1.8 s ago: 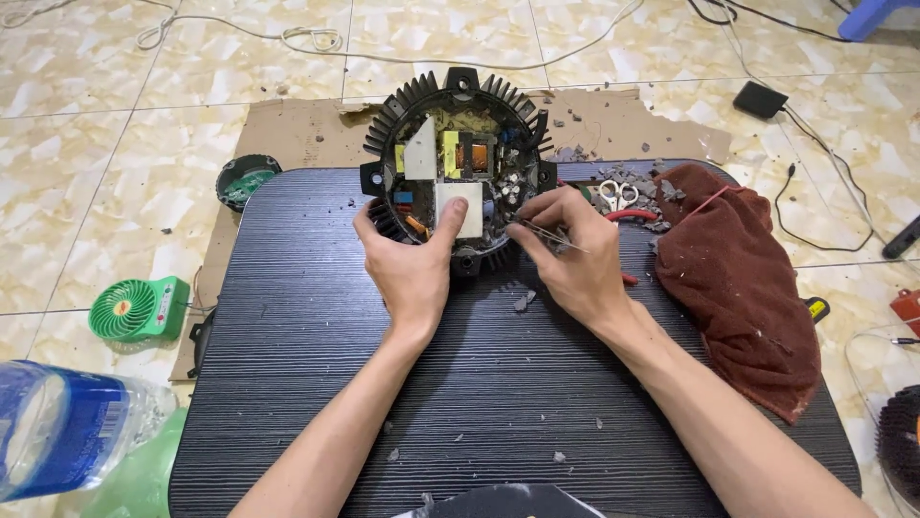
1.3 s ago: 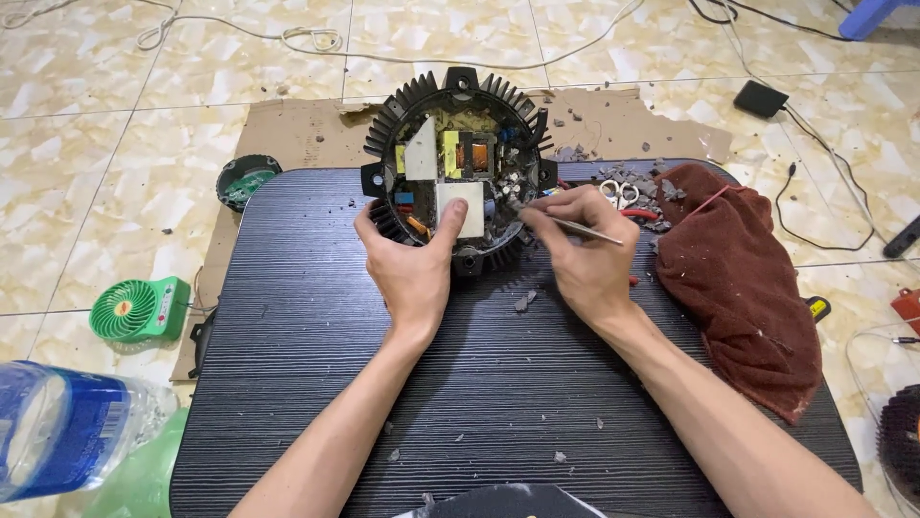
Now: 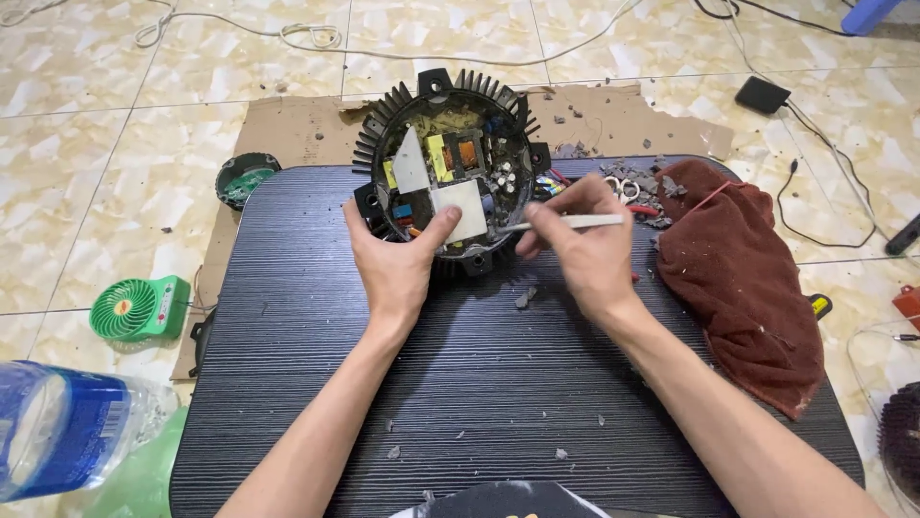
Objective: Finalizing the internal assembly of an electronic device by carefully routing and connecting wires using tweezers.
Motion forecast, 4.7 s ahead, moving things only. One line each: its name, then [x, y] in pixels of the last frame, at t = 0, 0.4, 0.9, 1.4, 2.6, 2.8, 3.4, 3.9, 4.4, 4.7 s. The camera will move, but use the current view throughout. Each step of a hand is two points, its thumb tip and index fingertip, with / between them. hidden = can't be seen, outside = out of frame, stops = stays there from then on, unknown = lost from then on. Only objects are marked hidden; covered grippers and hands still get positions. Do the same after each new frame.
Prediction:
round black finned housing with circuit board: [451, 171] [453, 172] [454, 171] [456, 171] [460, 172] [460, 173] [461, 172] [475, 164] [483, 151] [480, 152]
metal tweezers: [565, 222] [567, 222] [558, 213] [561, 204] [578, 209] [565, 210] [534, 223] [533, 229] [536, 220] [525, 238]
left hand: [448, 213]/[371, 199] [456, 218]/[378, 200] [462, 211]/[373, 192] [461, 216]/[377, 195] [464, 211]/[375, 189] [467, 209]/[375, 187] [473, 209]/[381, 183] [470, 203]/[382, 157] [491, 192]/[406, 137] [488, 197]/[405, 147]
right hand: [526, 208]/[544, 210] [532, 201]/[545, 210] [513, 203]/[533, 221] [545, 194]/[554, 193] [555, 198]/[565, 200] [566, 188]/[569, 197] [547, 224]/[546, 218] [548, 224]/[544, 227] [526, 232]/[534, 232] [523, 242]/[529, 245]

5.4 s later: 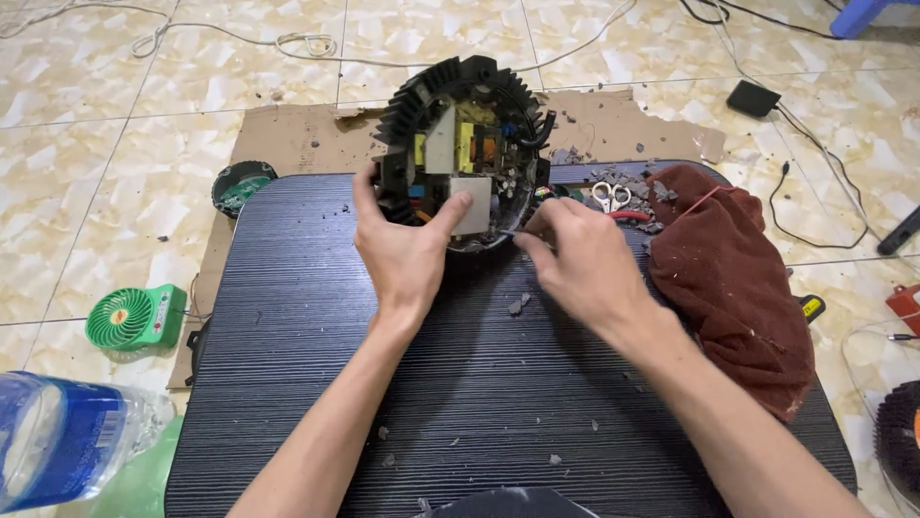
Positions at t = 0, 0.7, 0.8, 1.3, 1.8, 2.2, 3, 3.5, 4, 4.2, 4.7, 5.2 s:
round black finned housing with circuit board: [461, 158] [425, 162] [417, 163] [409, 169] [408, 170] [402, 176] [414, 182] [420, 190] [419, 192] [419, 191] [427, 193] [423, 185]
metal tweezers: [515, 235] [491, 235] [496, 226] [498, 240] [486, 226] [505, 212] [496, 186] [506, 183] [492, 222] [478, 224] [487, 233] [488, 230]
left hand: [466, 197]/[383, 160] [429, 198]/[357, 184] [429, 199]/[358, 186] [421, 198]/[355, 191] [405, 205]/[343, 206] [359, 221]/[348, 223] [303, 170]/[373, 185] [321, 193]/[367, 199] [397, 213]/[358, 202] [385, 216]/[348, 210] [396, 214]/[342, 217] [391, 209]/[346, 208]
right hand: [525, 237]/[531, 235] [504, 240]/[504, 241] [507, 237]/[506, 240] [498, 243]/[503, 245] [497, 232]/[502, 239] [521, 232]/[522, 236] [506, 201]/[509, 203] [509, 200]/[515, 190] [494, 227]/[487, 218] [488, 231]/[476, 225] [494, 233]/[495, 237] [490, 233]/[493, 233]

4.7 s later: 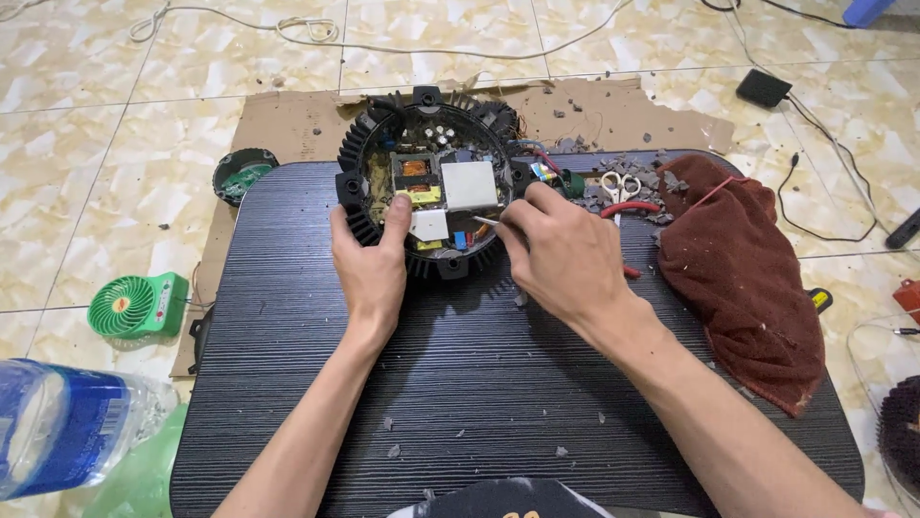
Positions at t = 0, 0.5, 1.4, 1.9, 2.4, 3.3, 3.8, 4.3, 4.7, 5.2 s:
metal tweezers: [496, 224] [497, 222] [484, 216] [516, 236] [520, 201] [527, 206] [519, 225] [524, 204] [507, 217] [504, 213]
left hand: [402, 205]/[347, 207] [398, 200]/[351, 198] [401, 208]/[353, 200] [401, 210]/[359, 209] [405, 212]/[368, 213] [432, 215]/[366, 209] [427, 224]/[357, 214] [428, 223]/[362, 217] [426, 223]/[362, 216] [434, 211]/[369, 205]
right hand: [503, 224]/[504, 228] [499, 224]/[502, 224] [485, 221]/[488, 233] [511, 235]/[502, 229] [509, 197]/[496, 198] [557, 187]/[529, 209] [524, 207]/[509, 237] [558, 171]/[534, 205] [554, 173]/[529, 205] [499, 202]/[487, 200]

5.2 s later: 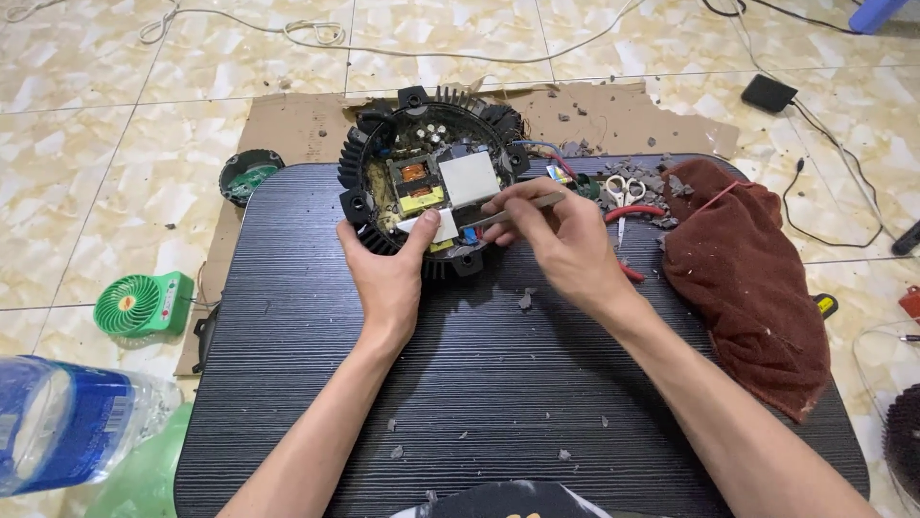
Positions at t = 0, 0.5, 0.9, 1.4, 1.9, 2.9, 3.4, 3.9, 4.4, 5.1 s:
metal tweezers: [510, 213] [512, 212] [511, 209] [466, 253] [525, 202] [486, 174] [506, 195] [504, 184] [536, 214] [511, 198]
right hand: [506, 202]/[494, 200] [510, 190]/[507, 205] [500, 193]/[500, 206] [460, 262]/[465, 268] [529, 196]/[531, 191] [473, 180]/[468, 172] [490, 198]/[489, 194] [480, 197]/[476, 194] [512, 209]/[515, 207] [493, 199]/[487, 203]

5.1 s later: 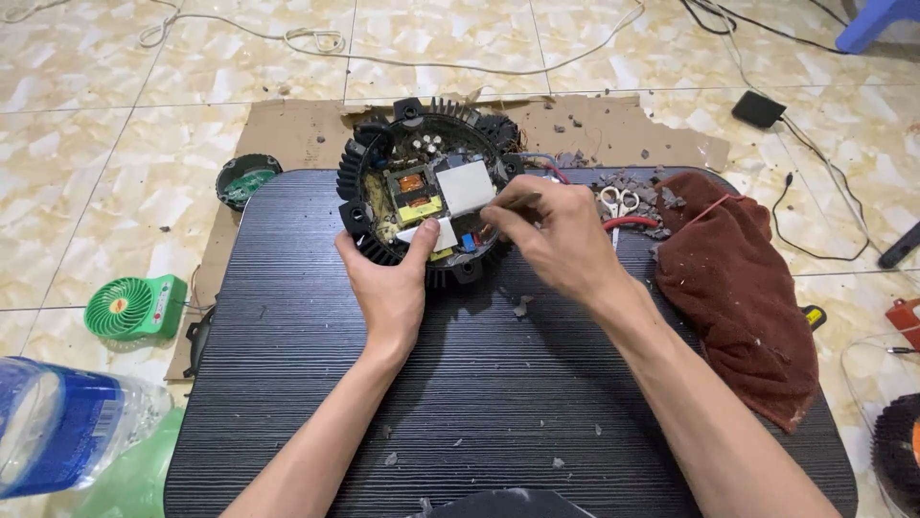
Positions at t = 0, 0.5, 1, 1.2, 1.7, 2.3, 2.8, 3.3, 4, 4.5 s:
metal tweezers: [509, 207] [531, 221] [526, 206] [523, 207] [519, 208] [533, 204] [530, 205] [528, 205] [515, 187] [529, 199]
right hand: [492, 208]/[485, 212] [505, 218]/[507, 218] [523, 196]/[533, 201] [525, 190]/[532, 197] [530, 185]/[536, 197] [536, 182]/[540, 190] [533, 195]/[542, 195] [519, 204]/[541, 196] [503, 188]/[517, 180] [518, 196]/[537, 190]

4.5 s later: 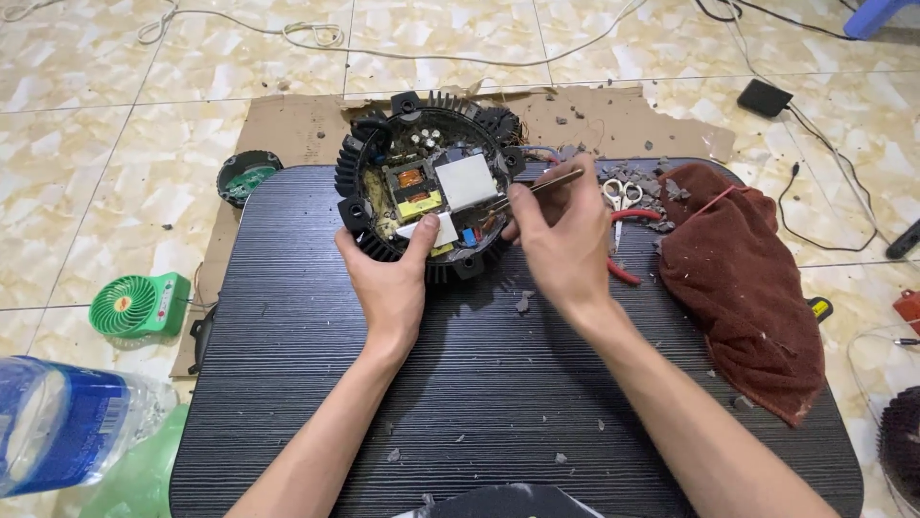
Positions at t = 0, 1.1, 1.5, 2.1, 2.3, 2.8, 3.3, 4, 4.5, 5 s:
metal tweezers: [529, 193] [512, 182] [505, 184] [510, 189] [517, 188] [529, 183] [521, 191] [518, 179] [517, 175] [527, 193]
left hand: [440, 216]/[371, 216] [444, 217]/[374, 217] [433, 224]/[365, 225] [447, 216]/[374, 215] [446, 216]/[375, 216] [434, 223]/[369, 218] [443, 217]/[371, 210] [431, 233]/[369, 222] stops
right hand: [518, 189]/[537, 183] [490, 185]/[501, 184] [538, 162]/[525, 150] [522, 157]/[504, 175] [535, 158]/[513, 182] [553, 149]/[531, 178] [541, 159]/[515, 186] [541, 130]/[518, 167] [537, 129]/[519, 165] [554, 161]/[526, 184]

